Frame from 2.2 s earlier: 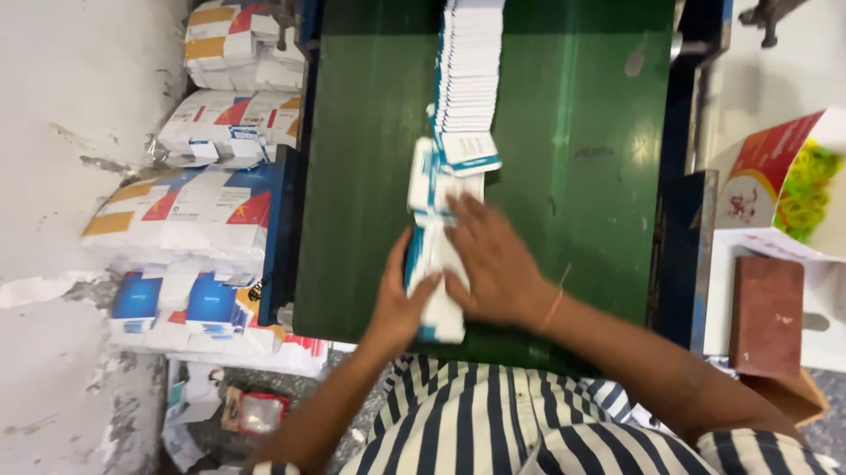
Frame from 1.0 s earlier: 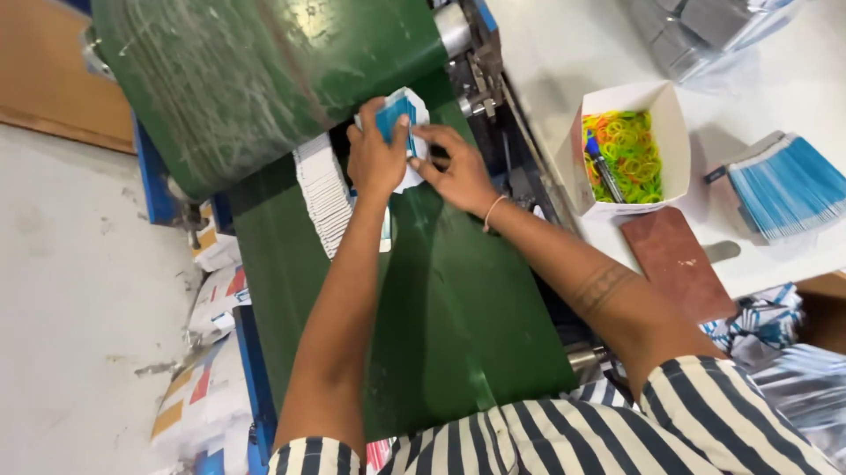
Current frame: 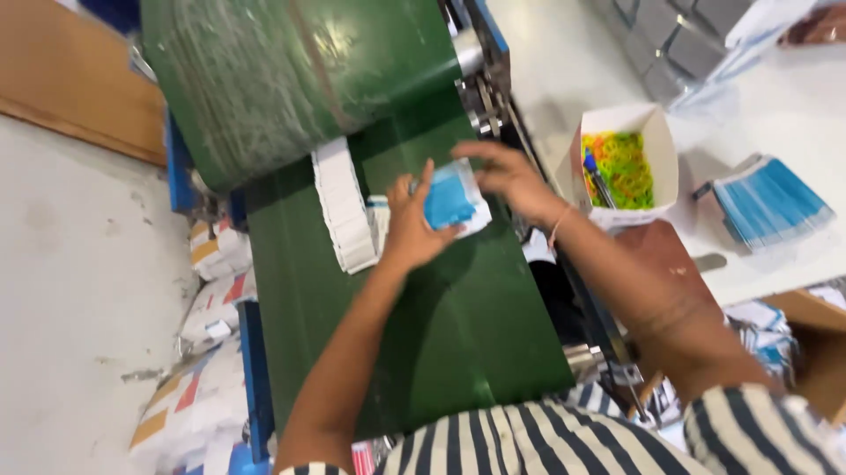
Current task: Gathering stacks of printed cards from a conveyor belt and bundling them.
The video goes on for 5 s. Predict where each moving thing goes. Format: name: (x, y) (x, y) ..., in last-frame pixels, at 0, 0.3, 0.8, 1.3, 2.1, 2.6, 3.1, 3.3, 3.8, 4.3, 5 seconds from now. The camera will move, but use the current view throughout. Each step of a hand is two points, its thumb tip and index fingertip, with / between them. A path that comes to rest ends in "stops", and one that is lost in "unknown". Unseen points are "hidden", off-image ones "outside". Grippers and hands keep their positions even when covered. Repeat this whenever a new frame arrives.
stack of blue and white printed cards: (453, 198) (448, 203) (441, 226) (522, 295) (621, 342) (564, 320) (567, 314) (564, 323) (592, 284) (791, 199) (801, 160)
left hand: (461, 231)/(428, 160) (466, 233)/(437, 166) (460, 244)/(427, 171) (523, 197)/(528, 163) (622, 183)/(612, 187) (537, 306)/(542, 303) (543, 327)/(567, 255) (540, 334)/(579, 290) (571, 355)/(556, 344) (554, 352)/(562, 337) (564, 356)/(566, 345)
right hand: (468, 207)/(452, 154) (451, 206)/(447, 160) (464, 242)/(439, 187) (561, 330)/(553, 269) (656, 388)/(647, 306) (606, 338)/(568, 303) (570, 358)/(577, 280) (560, 361)/(569, 292) (609, 298)/(582, 278) (781, 212)/(774, 189) (767, 220)/(834, 186)

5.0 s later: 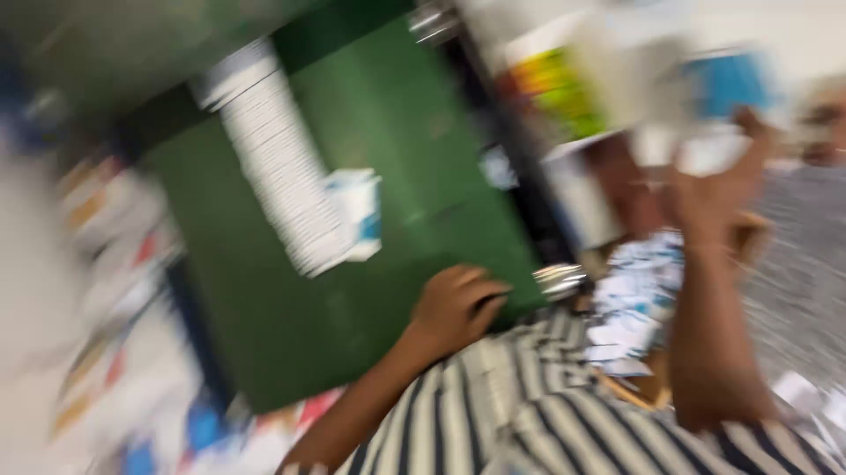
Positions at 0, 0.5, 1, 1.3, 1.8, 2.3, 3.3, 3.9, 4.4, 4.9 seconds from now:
stack of blue and white printed cards: (287, 172) (287, 172) (287, 172) (287, 172) (272, 212) (283, 217) (264, 208) (300, 244) (294, 60) (289, 56)
left hand: (495, 305)/(496, 294) (512, 306)/(517, 293) (493, 320)/(495, 305) (346, 307)/(343, 300) (296, 285)/(251, 260) (309, 284)/(266, 262) (235, 204)/(249, 190) (330, 291)/(269, 244) (302, 84)/(264, 22) (286, 57)/(277, 20)
right hand: (671, 154)/(729, 119) (781, 65)/outside unknown

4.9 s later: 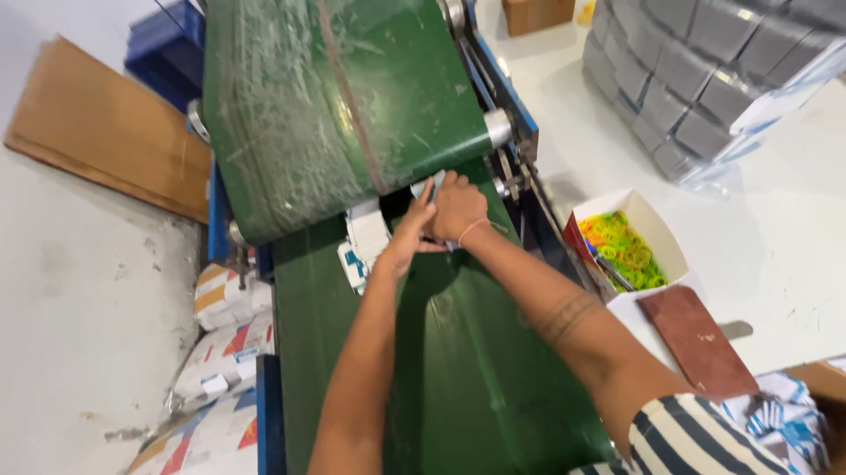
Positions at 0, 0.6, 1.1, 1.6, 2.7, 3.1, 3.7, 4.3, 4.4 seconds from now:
stack of blue and white printed cards: (431, 205) (474, 281) (560, 400) (626, 410) (644, 324) (674, 264) (606, 312) (584, 314) (556, 335)
thin rubber band: hidden hidden hidden hidden (582, 306) (575, 253) (534, 297) (539, 302) (535, 318)
left hand: (431, 206)/(430, 182) (472, 283)/(471, 241) (585, 232)/(591, 225) (606, 233)/(605, 235) (590, 300)/(588, 298) (569, 253)/(571, 252) (506, 286)/(517, 283) (542, 353)/(541, 288) (526, 342)/(533, 288)
right hand: (424, 221)/(455, 183) (483, 322)/(490, 270) (571, 436)/(578, 357) (651, 434)/(633, 386) (661, 339)/(643, 307) (677, 279)/(667, 246) (635, 322)/(599, 287) (569, 337)/(588, 304) (547, 359)/(573, 316)

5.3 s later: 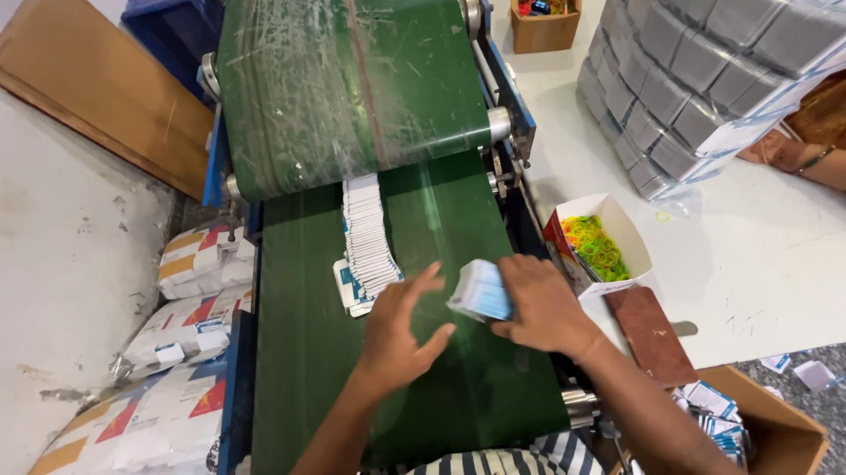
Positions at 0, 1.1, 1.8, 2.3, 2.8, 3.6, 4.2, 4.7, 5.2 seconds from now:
stack of blue and white printed cards: (482, 292) (507, 322) (503, 329) (509, 329) (495, 336) (755, 302) hidden hidden (581, 316)
stack of blue and white printed cards: (368, 247) (368, 247) (368, 247) (368, 247) (368, 247) (368, 247) (368, 247) (368, 298) (370, 309)
left hand: (457, 333)/(445, 267) (507, 362)/(496, 278) (508, 363)/(509, 295) (503, 373)/(506, 299) (494, 374)/(485, 293) (452, 360)/(454, 342) (372, 332)/(372, 327) (340, 357)/(331, 359) (342, 356)/(339, 353)
right hand: (496, 323)/(500, 273) (524, 331)/(522, 342) (525, 337)/(521, 345) (546, 344)/(547, 349) (493, 372)/(491, 296) (729, 314)/(747, 309) (672, 293)/(686, 318) (391, 337)/(395, 330) (375, 342)/(379, 349)

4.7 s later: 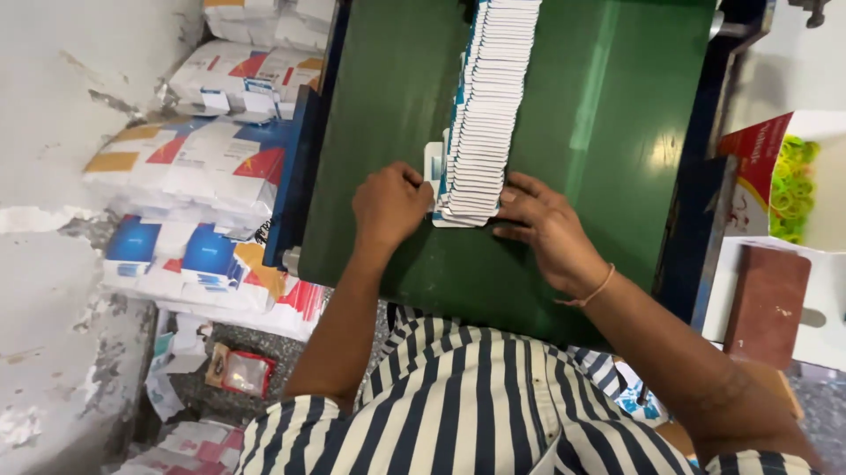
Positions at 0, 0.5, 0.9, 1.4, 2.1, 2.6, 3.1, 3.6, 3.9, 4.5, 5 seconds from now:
stack of blue and white printed cards: (484, 125) (486, 143) (488, 143) (487, 150) (470, 160) (467, 163) (465, 166) (460, 173) (458, 179) (458, 185) (464, 186)
left hand: (427, 186)/(414, 183) (431, 187)/(427, 181) (426, 185)/(432, 181) (435, 198)/(441, 191) (449, 211)/(439, 186) (449, 215)/(439, 191) (450, 221)/(445, 197) (448, 229)/(435, 199) (449, 233)/(440, 206) (442, 238)/(438, 213) (437, 228)/(438, 203)
right hand: (508, 192)/(504, 178) (477, 185)/(476, 194) (491, 185)/(482, 185) (490, 185)/(482, 178) (477, 203)/(502, 199) (475, 208)/(495, 208) (472, 219)/(499, 218) (471, 227)/(497, 228) (471, 228)/(490, 225) (488, 228)/(480, 230) (486, 227)/(473, 224)

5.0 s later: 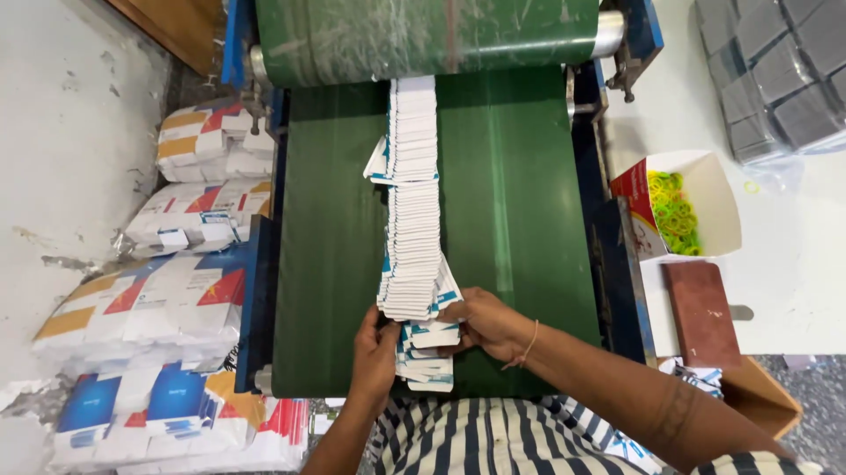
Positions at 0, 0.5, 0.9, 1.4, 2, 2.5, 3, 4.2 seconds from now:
stack of blue and white printed cards: (415, 280) (415, 297) (413, 290) (416, 292) (400, 301) (365, 346) (484, 213) (504, 142)
left hand: (396, 323)/(394, 299) (388, 323)/(382, 303) (400, 324)/(390, 300) (399, 338)/(384, 298) (390, 310)/(365, 284) (372, 390)/(337, 343) (476, 269)/(478, 210) (522, 145)/(503, 121)
right hand: (440, 314)/(428, 313) (436, 317)/(418, 315) (441, 318)/(428, 318) (437, 325)/(440, 323) (400, 266)/(395, 227) (372, 355)/(364, 310) (499, 226)/(518, 180) (525, 151)/(539, 129)

